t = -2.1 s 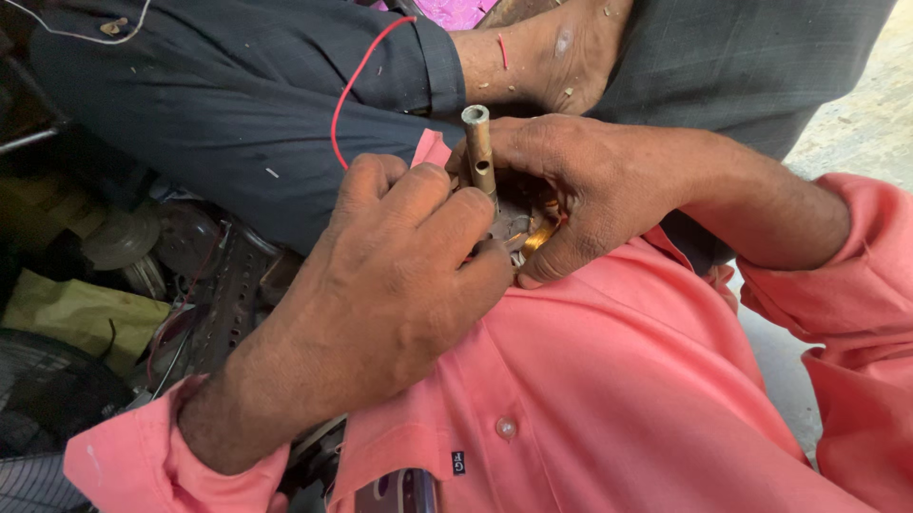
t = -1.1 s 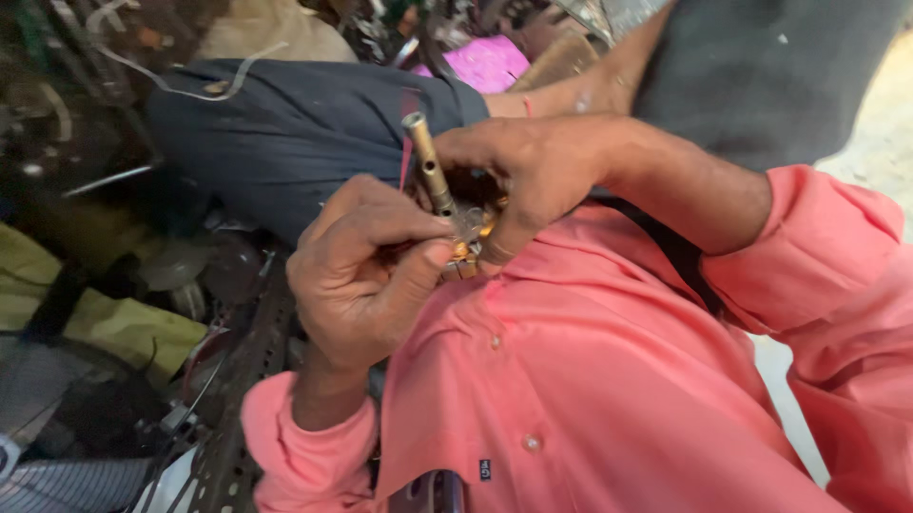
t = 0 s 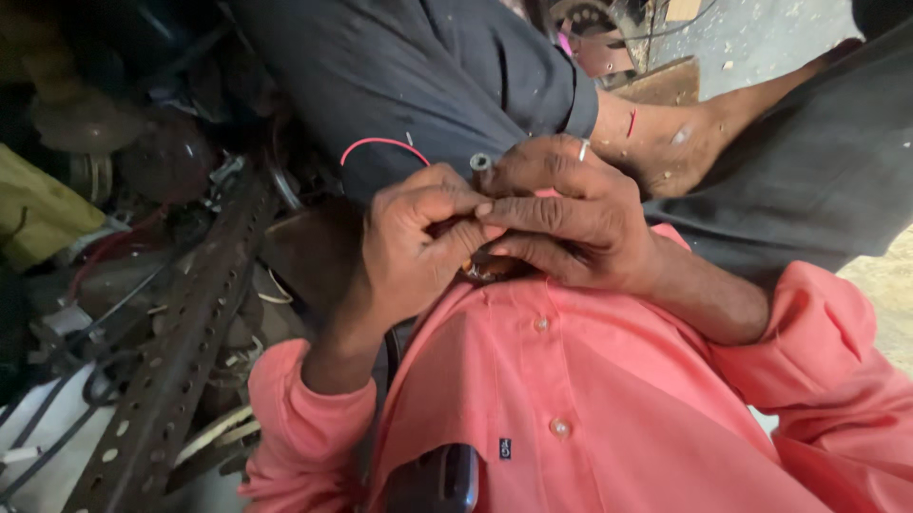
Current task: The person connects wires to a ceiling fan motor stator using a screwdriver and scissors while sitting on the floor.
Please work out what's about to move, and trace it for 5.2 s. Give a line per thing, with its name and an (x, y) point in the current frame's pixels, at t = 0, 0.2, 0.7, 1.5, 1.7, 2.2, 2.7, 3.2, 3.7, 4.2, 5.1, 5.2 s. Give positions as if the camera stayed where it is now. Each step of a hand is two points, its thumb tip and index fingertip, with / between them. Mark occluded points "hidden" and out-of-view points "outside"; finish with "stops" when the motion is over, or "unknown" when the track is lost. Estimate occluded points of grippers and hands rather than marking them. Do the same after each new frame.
fan motor stator with shaft: (492, 245) (494, 247) (505, 224) (510, 222) (521, 222) (520, 229) (516, 233) (517, 234) (530, 244) (525, 266) (528, 237) (533, 234)
red lead wire: (418, 155) (421, 163) (377, 147) (391, 137) (406, 156) (401, 167) (405, 161) (408, 167) (408, 181) (399, 203) (421, 207) (424, 206)
left hand: (494, 218)/(493, 212) (498, 231)/(500, 227) (481, 197)/(481, 179) (504, 211)/(497, 196) (484, 236)/(497, 220) (482, 255)/(509, 233) (492, 244)/(520, 227) (503, 251)/(532, 232) (525, 272)/(539, 261) (495, 277)/(517, 268) (530, 269)/(552, 251) (536, 260)/(549, 246)
right hand: (496, 246)/(489, 207) (510, 237)/(495, 216) (535, 172)/(542, 183) (529, 195)/(549, 190) (553, 140)/(535, 130) (492, 147)/(479, 162) (482, 158)/(470, 162) (480, 165)/(468, 162) (481, 163)/(476, 161) (482, 186)/(478, 197) (488, 162)/(482, 174) (489, 160)/(483, 172)

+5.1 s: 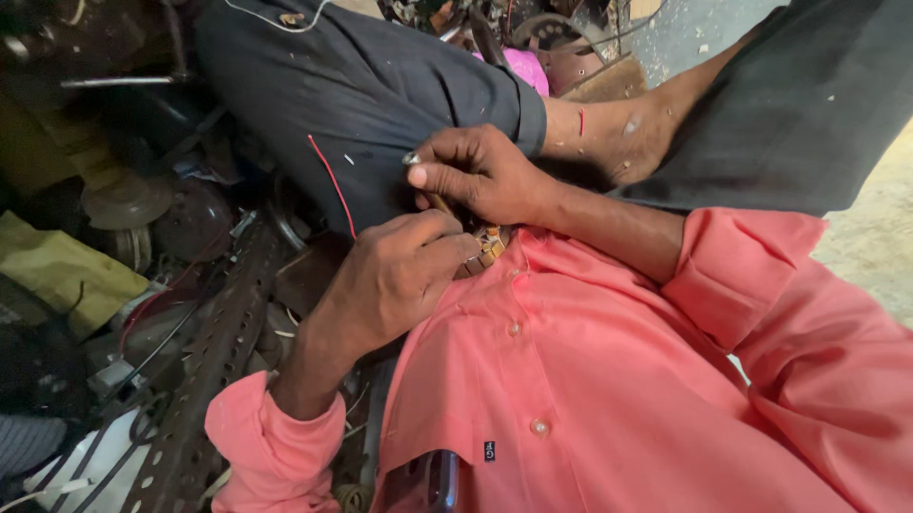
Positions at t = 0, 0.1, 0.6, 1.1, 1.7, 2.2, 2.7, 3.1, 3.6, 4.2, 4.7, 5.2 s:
fan motor stator with shaft: (471, 235) (474, 231) (490, 238) (484, 237) (495, 236) (477, 233) (484, 233) (477, 235) (484, 233) (490, 223) (475, 231) (481, 232)
red lead wire: (351, 228) (353, 227) (344, 216) (367, 215) (369, 210) (373, 207) (379, 203) (378, 201) (369, 207) (373, 213) (368, 191) (363, 197)
left hand: (466, 262)/(477, 241) (469, 252)/(474, 237) (473, 256)/(467, 256) (477, 258)/(483, 236) (484, 265)/(476, 256) (466, 245)/(478, 221) (475, 253)/(489, 236) (469, 245)/(484, 219) (473, 249)/(484, 232) (480, 264)/(484, 245) (458, 242)/(469, 217) (466, 237)/(484, 220)
right hand: (415, 176)/(417, 187) (414, 174)/(417, 185) (414, 177)/(415, 178) (416, 177)/(420, 182) (417, 174)/(419, 177) (416, 167)/(420, 175) (416, 167)/(419, 173) (415, 167)/(418, 173) (417, 166)/(420, 174) stops

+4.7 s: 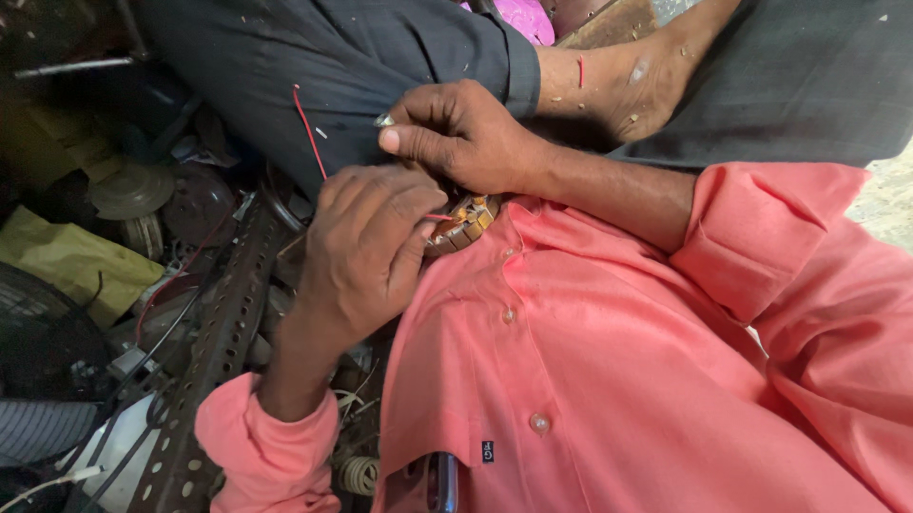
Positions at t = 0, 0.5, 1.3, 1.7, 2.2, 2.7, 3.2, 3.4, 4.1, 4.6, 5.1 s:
fan motor stator with shaft: (456, 211) (463, 212) (466, 214) (462, 215) (452, 209) (413, 251) (396, 240) (383, 230) (369, 205) (370, 201) (362, 214)
red lead wire: (324, 175) (323, 183) (329, 182) (325, 180) (309, 164) (283, 212) (282, 211) (274, 207) (277, 175) (274, 191) (244, 211)
left hand: (431, 226)/(439, 197) (442, 220)/(461, 200) (451, 221)/(466, 210) (453, 223)/(460, 217) (423, 205)/(438, 169) (386, 270)/(376, 246) (377, 251)/(383, 231) (374, 244)/(374, 223) (360, 215)/(355, 195) (374, 225)/(355, 188) (351, 233)/(347, 208)
right hand: (383, 138)/(395, 151) (388, 138)/(397, 149) (392, 136)/(396, 147) (396, 138)/(396, 146) (391, 125)/(396, 143) (328, 196)/(345, 217) (347, 202)/(340, 190) (396, 189)/(385, 171) (388, 231)/(376, 191) (391, 205)/(404, 197) (378, 211)/(397, 205)

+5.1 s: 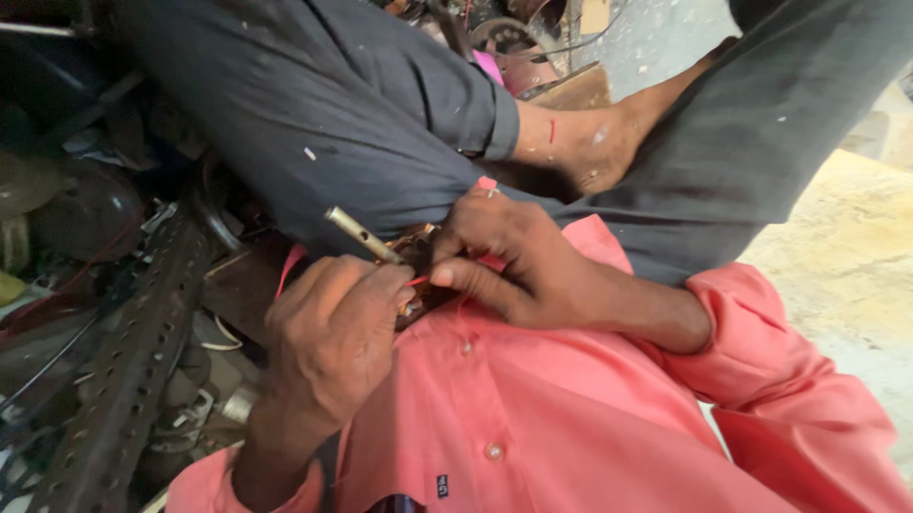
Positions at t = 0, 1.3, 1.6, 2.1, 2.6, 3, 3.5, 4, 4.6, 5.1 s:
fan motor stator with shaft: (412, 274) hidden (421, 303) (395, 276) (402, 275) (403, 269) stops
red lead wire: (291, 264) hidden hidden (236, 282) (252, 262) (260, 244) (262, 243) (264, 241) (265, 239) (287, 239)
right hand: (434, 276)/(448, 268) (419, 303)/(410, 281) (435, 303)/(418, 266) (445, 298)/(434, 223) (443, 309)/(431, 232) (442, 305)/(435, 231) (441, 305)/(435, 228) (440, 304)/(435, 228) (438, 304)/(433, 228) (431, 304)/(430, 238)

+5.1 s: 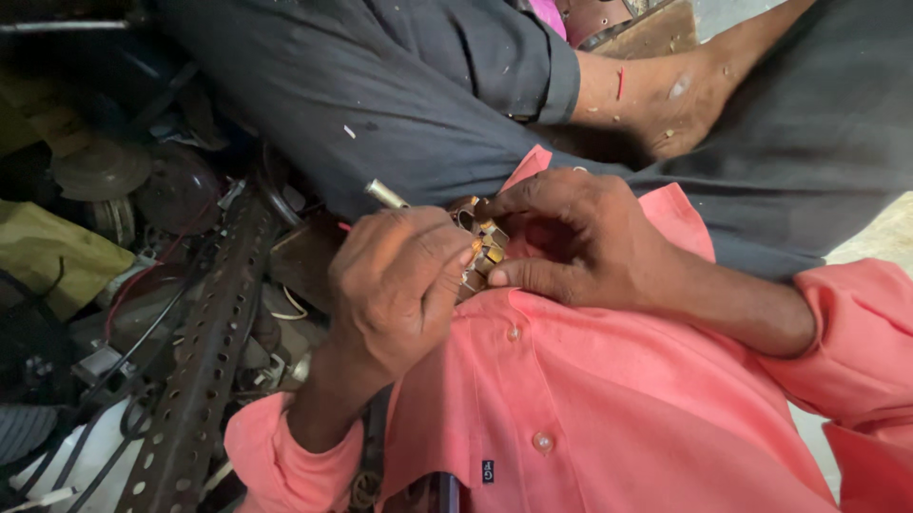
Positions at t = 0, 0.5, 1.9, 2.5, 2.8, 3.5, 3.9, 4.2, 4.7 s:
red lead wire: (344, 225) hidden (297, 241) (299, 232) (298, 228) (302, 219) (302, 212) (311, 213) (329, 203)
left hand: (466, 243)/(463, 228) (465, 251)/(469, 238) (445, 253)/(460, 233) (449, 249)/(466, 231) (452, 248)/(471, 232) (463, 254)/(479, 241) (470, 252)/(482, 235) (483, 271)/(474, 266) (468, 256)/(473, 237)
right hand: (498, 285)/(493, 212) (501, 265)/(507, 239) (497, 267)/(493, 200) (500, 271)/(501, 202) stops

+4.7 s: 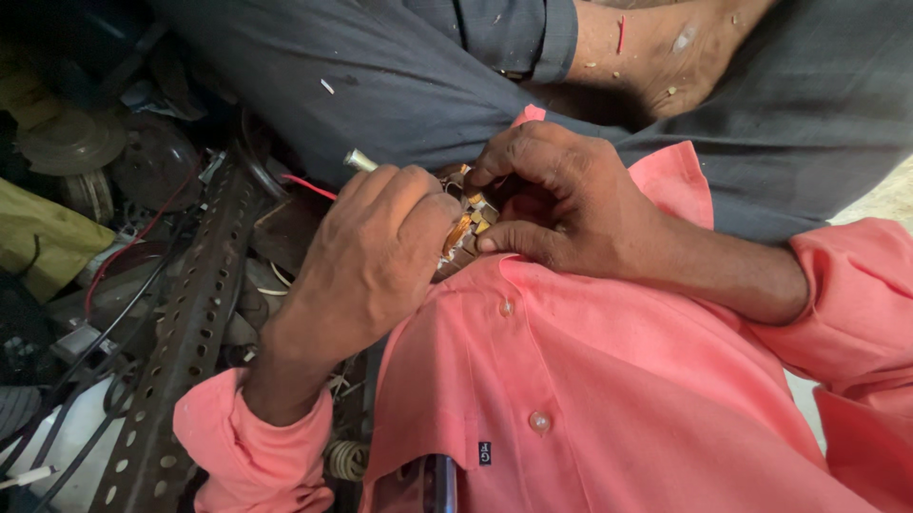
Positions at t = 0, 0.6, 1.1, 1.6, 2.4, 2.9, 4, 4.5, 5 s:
fan motor stator with shaft: (459, 221) (458, 223) (464, 221) (446, 219) (437, 221) (439, 245) (469, 212) (447, 224) (447, 231)
red lead wire: (302, 182) (301, 180) (292, 216) (273, 212) (397, 203) (306, 219) stops
left hand: (446, 236)/(450, 217) (455, 242)/(447, 230) (459, 255)/(451, 244) (434, 246)/(450, 208) (393, 175)/(397, 135) outside outside (452, 157)/(425, 101) (447, 114)/(434, 64)
right hand: (483, 250)/(478, 182) (481, 252)/(476, 181) (479, 254)/(472, 193) (473, 247)/(468, 182) (473, 247)/(468, 181) (486, 254)/(470, 187) (476, 226)/(464, 206) (479, 244)/(466, 213) (476, 251)/(463, 210)

